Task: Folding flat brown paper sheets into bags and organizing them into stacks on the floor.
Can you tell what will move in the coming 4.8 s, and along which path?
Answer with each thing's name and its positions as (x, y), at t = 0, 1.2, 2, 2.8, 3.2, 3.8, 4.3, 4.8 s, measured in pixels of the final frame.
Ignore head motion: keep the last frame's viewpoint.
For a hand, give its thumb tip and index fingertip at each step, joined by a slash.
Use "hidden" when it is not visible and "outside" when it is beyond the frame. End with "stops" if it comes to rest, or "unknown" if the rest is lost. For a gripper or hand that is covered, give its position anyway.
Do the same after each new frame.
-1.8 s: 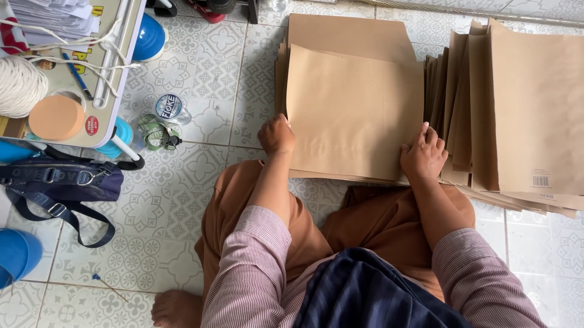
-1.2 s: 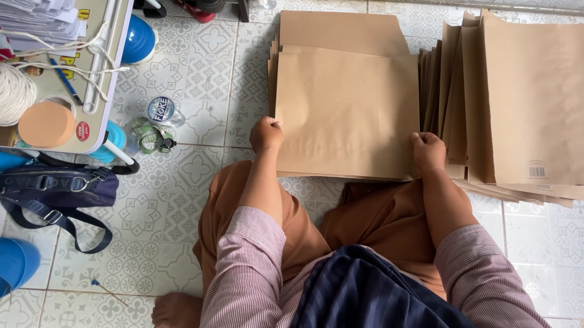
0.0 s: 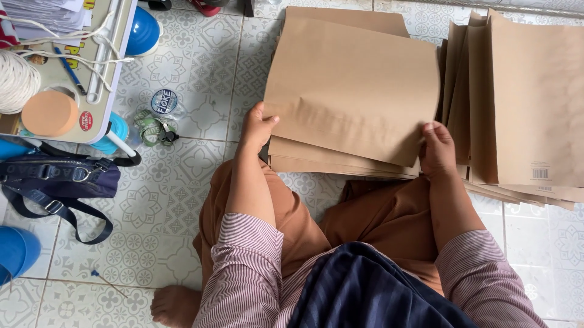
brown paper bag: (352, 91) (351, 83) (352, 86) (357, 82) (358, 69) (352, 77) (353, 78) (356, 83)
left hand: (280, 119)/(275, 109) (280, 124)/(272, 120) (279, 105)/(279, 110) (278, 104)/(279, 110) (279, 113)/(280, 117) (280, 121)/(274, 123) (298, 118)/(303, 111) (340, 128)/(318, 106)
right hand: (428, 122)/(428, 123) (403, 135)/(418, 124) (425, 120)/(424, 126) (425, 119)/(424, 126) (424, 121)/(425, 129) (409, 132)/(416, 137) (405, 136)/(417, 122) (382, 133)/(395, 129)

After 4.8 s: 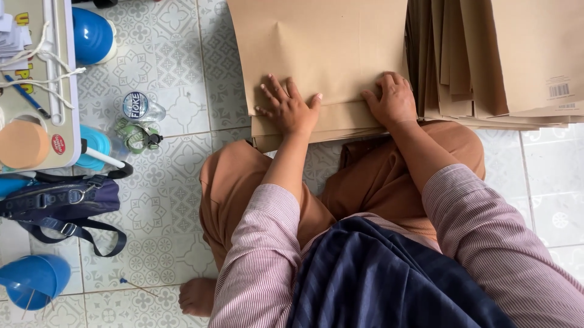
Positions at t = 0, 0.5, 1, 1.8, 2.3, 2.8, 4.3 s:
brown paper bag: (324, 44) (327, 44) (325, 44) (327, 52) (328, 59) (347, 62) (332, 60)
left hand: (318, 98)/(288, 79) (331, 97)/(326, 78) (314, 92)/(286, 71) (259, 74)/(244, 79) (263, 79)/(251, 79) (228, 72)/(222, 59) (259, 103)/(257, 105)
right hand: (365, 93)/(379, 85) (345, 96)/(353, 77) (352, 94)/(363, 71) (385, 64)/(411, 36) (397, 46)/(404, 40) (429, 39)/(435, 31) (412, 87)/(414, 88)

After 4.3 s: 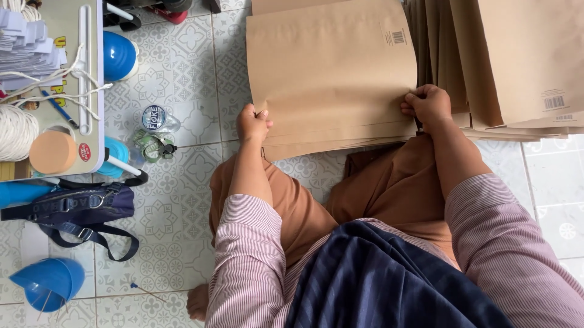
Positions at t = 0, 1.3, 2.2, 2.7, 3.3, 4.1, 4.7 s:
left hand: (264, 111)/(261, 113) (262, 115)/(256, 120) (262, 120)/(256, 123) (298, 108)/(294, 110) (342, 110)/(349, 91) (353, 110)/(340, 90) (313, 104)/(290, 88)
right hand: (410, 93)/(412, 94) (409, 91)/(412, 98) (402, 105)/(405, 113) (403, 104)/(405, 111) (404, 106)/(406, 111) (357, 113)/(362, 91) (357, 113)/(362, 92)

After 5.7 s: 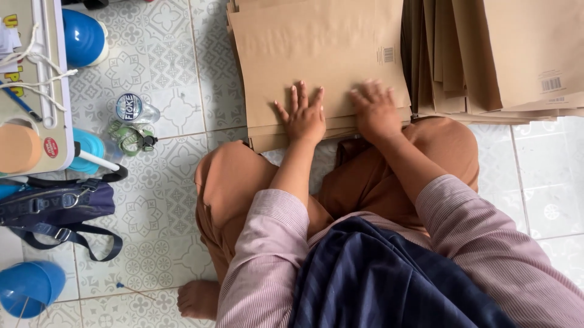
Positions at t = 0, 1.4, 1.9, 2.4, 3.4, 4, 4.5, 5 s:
brown paper bag: (323, 60) (323, 73) (327, 72) (319, 80) (319, 92) (308, 98) (304, 102) (483, 15)
left hand: (320, 109)/(321, 90) (327, 118)/(322, 99) (303, 48)/(295, 30) (275, 70)/(248, 55) (336, 136)/(333, 134) (291, 142)/(260, 142) (279, 146)/(261, 138) (410, 101)/(389, 71)
right hand: (360, 107)/(352, 91) (298, 52)/(304, 29) (310, 52)/(314, 27) (359, 43)/(387, 28) (357, 157)/(353, 119) (318, 159)/(315, 153) (369, 121)/(378, 107) (573, 104)/outside

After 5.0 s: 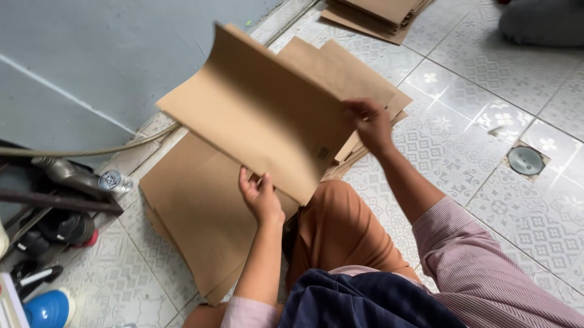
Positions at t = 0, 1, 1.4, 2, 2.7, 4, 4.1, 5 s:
brown paper bag: (260, 111) (316, 94) (309, 92) stops
brown paper bag: (219, 211) (219, 211) (219, 211) (202, 216) (197, 220) (200, 216) (200, 216) (205, 215)
left hand: (267, 174)/(242, 167) (309, 147)/(287, 137) (207, 223)/(192, 221) (201, 254)/(190, 259) (203, 256)/(194, 263) (196, 255)/(197, 257) (195, 255)/(196, 258) (204, 254)/(202, 256)
right hand: (348, 115)/(344, 102) (383, 97)/(390, 85) (327, 101)/(325, 91) (276, 184)/(278, 172) stops

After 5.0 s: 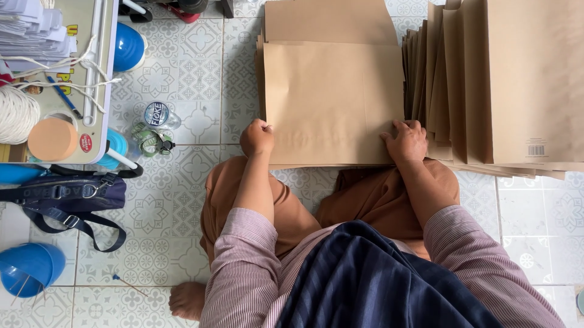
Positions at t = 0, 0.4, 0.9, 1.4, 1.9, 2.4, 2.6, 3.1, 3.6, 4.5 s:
brown paper bag: (334, 103) (332, 103) (336, 91) (336, 91) (336, 89) (340, 88) (341, 77) stops
left hand: (271, 129)/(266, 129) (267, 122)/(266, 126) (260, 119)/(261, 117) (273, 125)/(269, 121) (265, 120)/(264, 118) (278, 138)/(268, 124) (275, 131)/(266, 123) (272, 124)/(266, 124) (266, 110)/(262, 117) (268, 107)/(266, 112)
right hand: (382, 135)/(396, 122) (383, 134)/(399, 121) (409, 115)/(419, 106) (402, 115)/(422, 101) (414, 117)/(417, 116) (405, 124)/(412, 120) (403, 125)/(410, 121) (394, 128)/(407, 118) (413, 114)/(415, 115) (418, 108)/(417, 113)

